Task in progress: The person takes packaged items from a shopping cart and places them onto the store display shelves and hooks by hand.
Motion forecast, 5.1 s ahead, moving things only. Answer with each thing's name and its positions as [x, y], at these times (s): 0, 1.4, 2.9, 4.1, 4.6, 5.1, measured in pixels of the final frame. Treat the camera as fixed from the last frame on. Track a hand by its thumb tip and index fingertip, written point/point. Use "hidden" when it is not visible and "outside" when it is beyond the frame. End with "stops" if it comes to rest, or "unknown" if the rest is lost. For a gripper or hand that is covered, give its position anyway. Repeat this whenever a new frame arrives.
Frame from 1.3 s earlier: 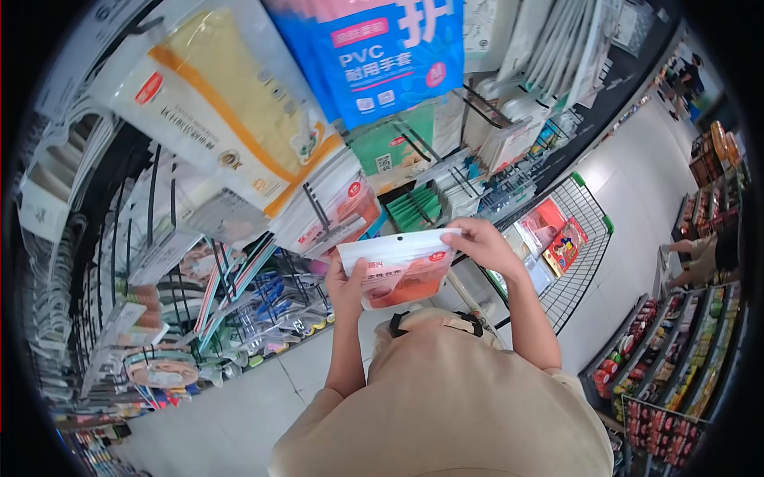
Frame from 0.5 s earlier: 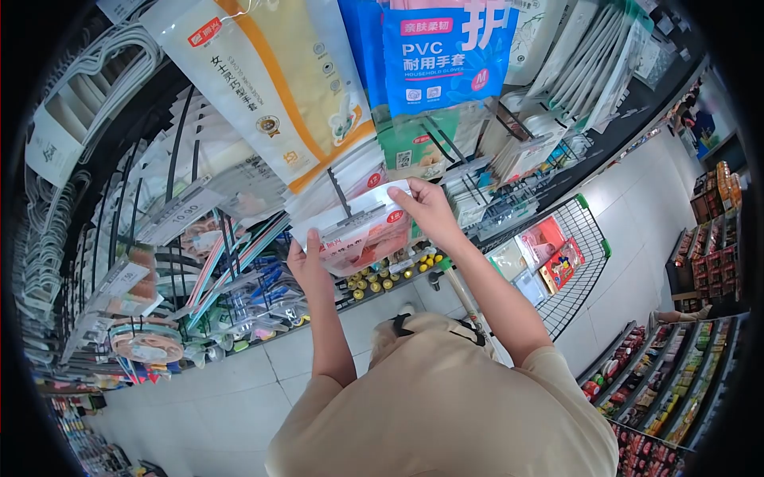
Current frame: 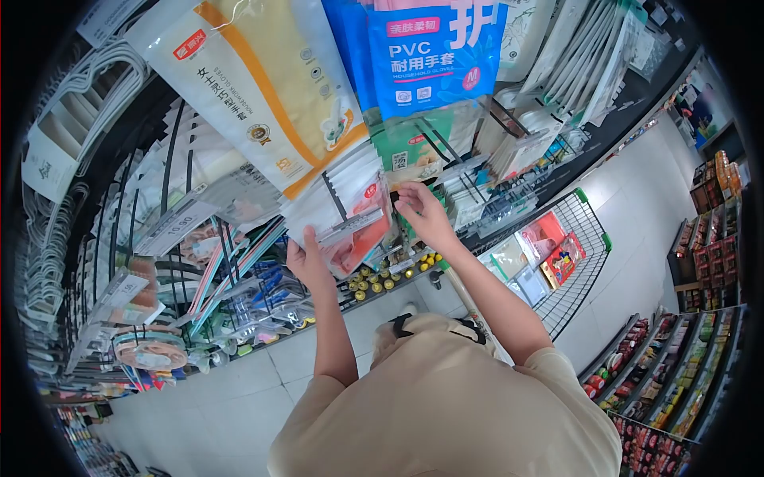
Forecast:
red and white tablecloth packet: [349, 233] [355, 218] stops
white laundry bag packet with gray stripe: [531, 284] [531, 284] [520, 296] [559, 267] [510, 246] [425, 258]
left hand: [308, 228]/[310, 223] [519, 259]/[518, 258] [510, 273]/[508, 271] [532, 266]/[528, 261] [478, 228]/[480, 227] [374, 250]/[377, 248]
right hand: [401, 203]/[403, 188] [519, 313]/[519, 307] [517, 311]/[517, 316] [557, 278]/[554, 278] [524, 293]/[529, 284] [473, 266]/[468, 255]

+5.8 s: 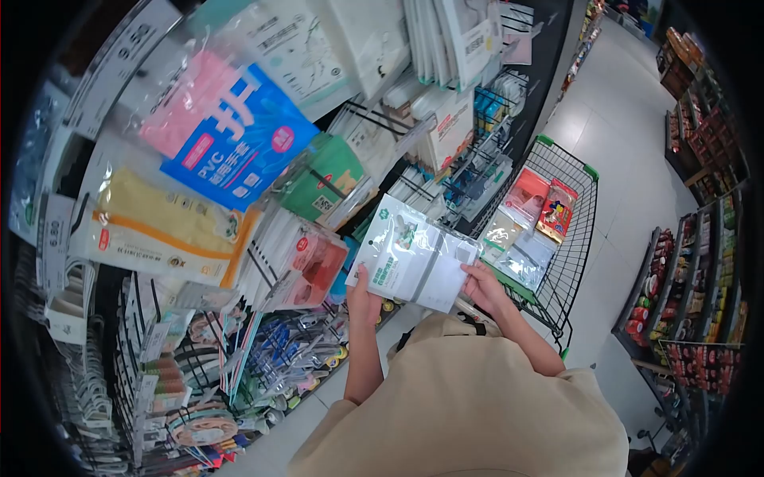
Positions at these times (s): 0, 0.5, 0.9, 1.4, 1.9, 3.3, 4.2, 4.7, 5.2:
black and green shopping cart: [535, 238] [535, 238] [564, 212] [579, 198] [588, 175] [604, 129] [610, 86] stops
white laundry bag packet with gray stripe: [415, 256] [464, 242] [504, 223] [538, 185] [541, 146] [532, 71] [525, 58] [519, 59] [498, 49]
left hand: [362, 266]/[366, 254] [425, 231]/[426, 227] [479, 208]/[477, 209] [520, 170]/[514, 172] [523, 128]/[519, 131] [517, 50]/[505, 53] [518, 39]/[510, 43] [505, 35]/[498, 40] [491, 38]/[484, 42]
right hand: [466, 265]/[460, 257] [516, 258]/[512, 255] [545, 260]/[547, 254] [567, 232]/[569, 239] [578, 196]/[580, 204] [592, 154]/[595, 161] [546, 58]/[541, 42] [539, 55]/[533, 38] [546, 68]/[540, 53]

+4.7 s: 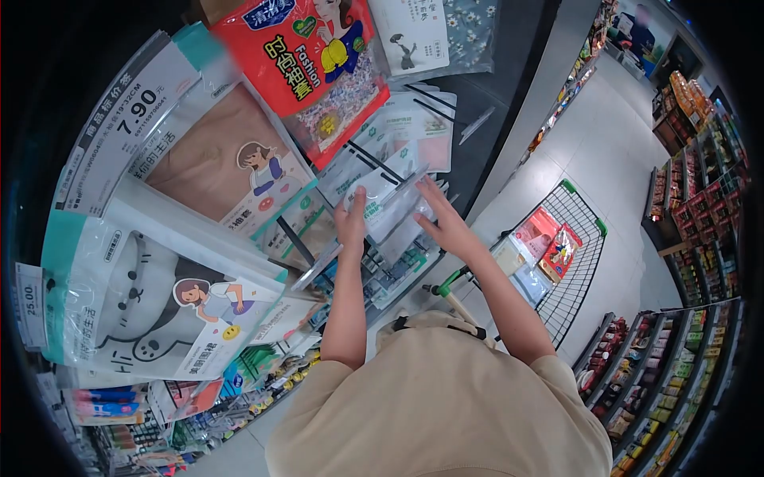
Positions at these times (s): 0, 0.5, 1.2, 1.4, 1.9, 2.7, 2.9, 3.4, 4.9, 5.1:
black and green shopping cart: [541, 262] [541, 262] [549, 264] [549, 264] [563, 265] [535, 272] stops
white laundry bag packet with gray stripe: [392, 212] [371, 184] [360, 173] stops
white laundry bag packet with gray stripe: [531, 285] [531, 285] [531, 285] [531, 285] [531, 285] [518, 295] [514, 299] [511, 290] [395, 242] [399, 229]
left hand: [360, 188]/[360, 183] [346, 184]/[345, 181] [359, 239]/[346, 234] [374, 246]/[361, 243] [479, 263]/[479, 260] [481, 274]/[481, 268] [480, 273]/[478, 267] [481, 271]/[481, 266] [369, 227]/[376, 224] [367, 217]/[368, 215]
right hand: [419, 215]/[418, 181] [432, 232]/[431, 201] [482, 289]/[481, 276] [488, 302]/[489, 289] [494, 307]/[493, 295] [521, 306]/[522, 314] [515, 305]/[521, 314] [521, 297]/[518, 300] [471, 279]/[474, 262] [456, 282]/[462, 260]

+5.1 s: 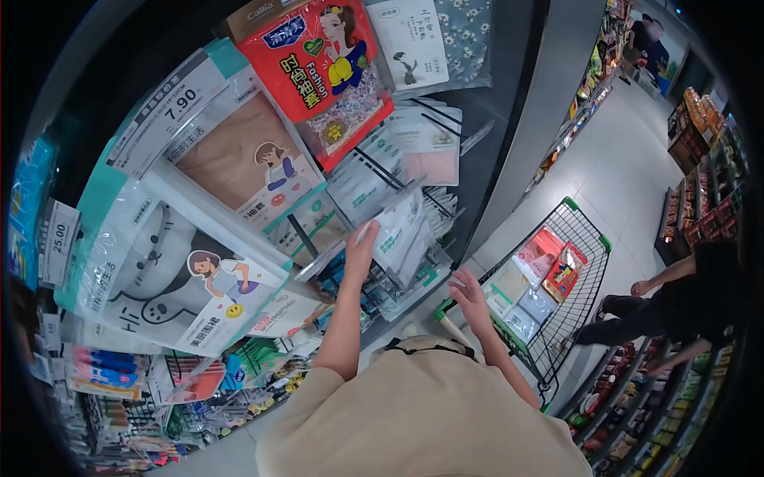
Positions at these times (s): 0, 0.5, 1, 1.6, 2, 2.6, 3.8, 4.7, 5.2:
white laundry bag packet with gray stripe: [401, 235] [413, 223] [408, 222] [407, 219] [383, 202] [382, 202] [372, 185] stops
left hand: [371, 221]/[373, 220] [375, 199]/[381, 201] [374, 199]/[376, 197] [366, 193]/[371, 194] [374, 207]/[369, 206] [364, 207]/[367, 206] [487, 289]/[486, 284] [474, 288]/[475, 284] [474, 289]/[475, 286]
right hand: [455, 289]/[462, 269] [441, 276]/[446, 250] [422, 258]/[423, 228] [416, 258]/[414, 227] [422, 270]/[423, 239] [436, 278]/[440, 249] [510, 319]/[514, 312] [532, 318]/[541, 325] [525, 317]/[541, 327]

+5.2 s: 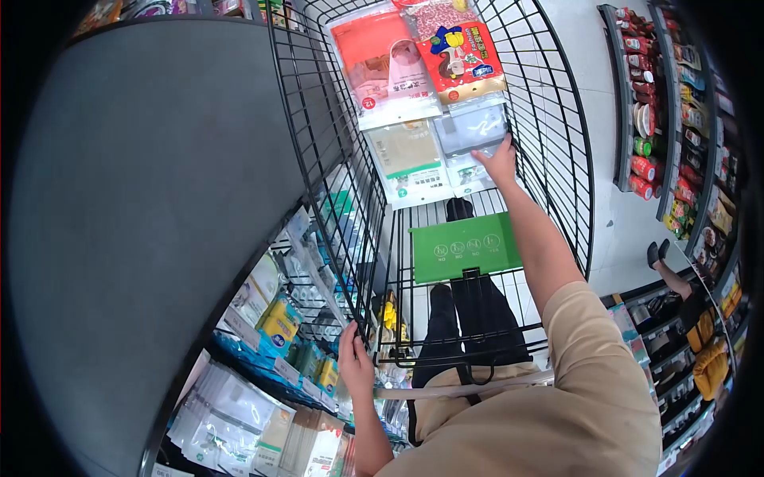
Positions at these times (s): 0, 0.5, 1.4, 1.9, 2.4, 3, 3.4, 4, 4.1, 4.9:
black and green shopping cart: [448, 149] [453, 170] [439, 257] [439, 257] [439, 257] [439, 257] [439, 257] [439, 257] [439, 257] [443, 251]
white laundry bag packet with gray stripe: [475, 145] [477, 154] [358, 385] [293, 427] [268, 437] [262, 438] [258, 436] [223, 430] [222, 430] [226, 423]
left hand: [357, 340]/[354, 327] [359, 343]/[356, 329] [321, 426]/[313, 404] [280, 468]/[272, 460] [252, 474]/[243, 467] [247, 474]/[237, 470] outside/[233, 472] [254, 461]/[252, 452] [254, 461]/[256, 452] [283, 440]/[279, 430]
right hand: [475, 153]/[511, 136] [504, 153]/[511, 158] [388, 421]/[383, 407] [354, 440]/[343, 415] [319, 448]/[318, 442] [310, 453]/[309, 449] [306, 451]/[303, 442] [320, 452]/[309, 433] [322, 450]/[312, 433] [428, 375]/[425, 362]

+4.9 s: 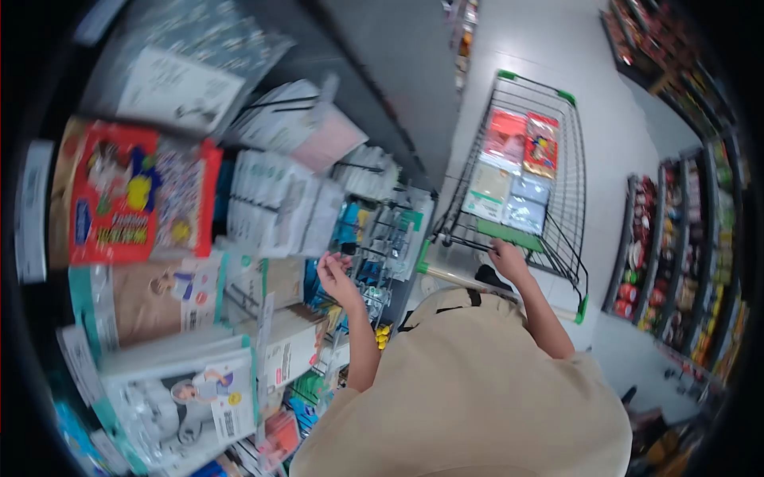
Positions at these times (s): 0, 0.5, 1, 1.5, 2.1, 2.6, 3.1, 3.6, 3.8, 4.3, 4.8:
black and green shopping cart: [519, 191] [530, 183] [528, 173] [521, 173] [518, 176] [526, 178] [518, 188] stops
beige cloth packet with green stripe: [487, 192] [487, 192] [487, 192] [488, 194] [490, 196] [509, 195] [471, 203] [358, 284] [341, 316] [320, 311] [295, 304]
left hand: [330, 258]/[330, 251] [447, 231]/[444, 223] [448, 224]/[450, 219] [444, 227]/[447, 219] [442, 231]/[448, 221] [445, 231]/[449, 222] [440, 227]/[445, 218] [338, 294]/[342, 284] [327, 315]/[331, 310] [298, 322]/[302, 316] [276, 333]/[268, 316]
right hand: [492, 253]/[493, 244] [497, 242]/[497, 237] [513, 216]/[512, 216] [495, 211]/[497, 213] [500, 208]/[506, 212] [516, 199]/[518, 201] [485, 232]/[485, 220] [445, 243]/[443, 231] [399, 267]/[394, 249] [310, 291]/[313, 283] [283, 282]/[285, 279]

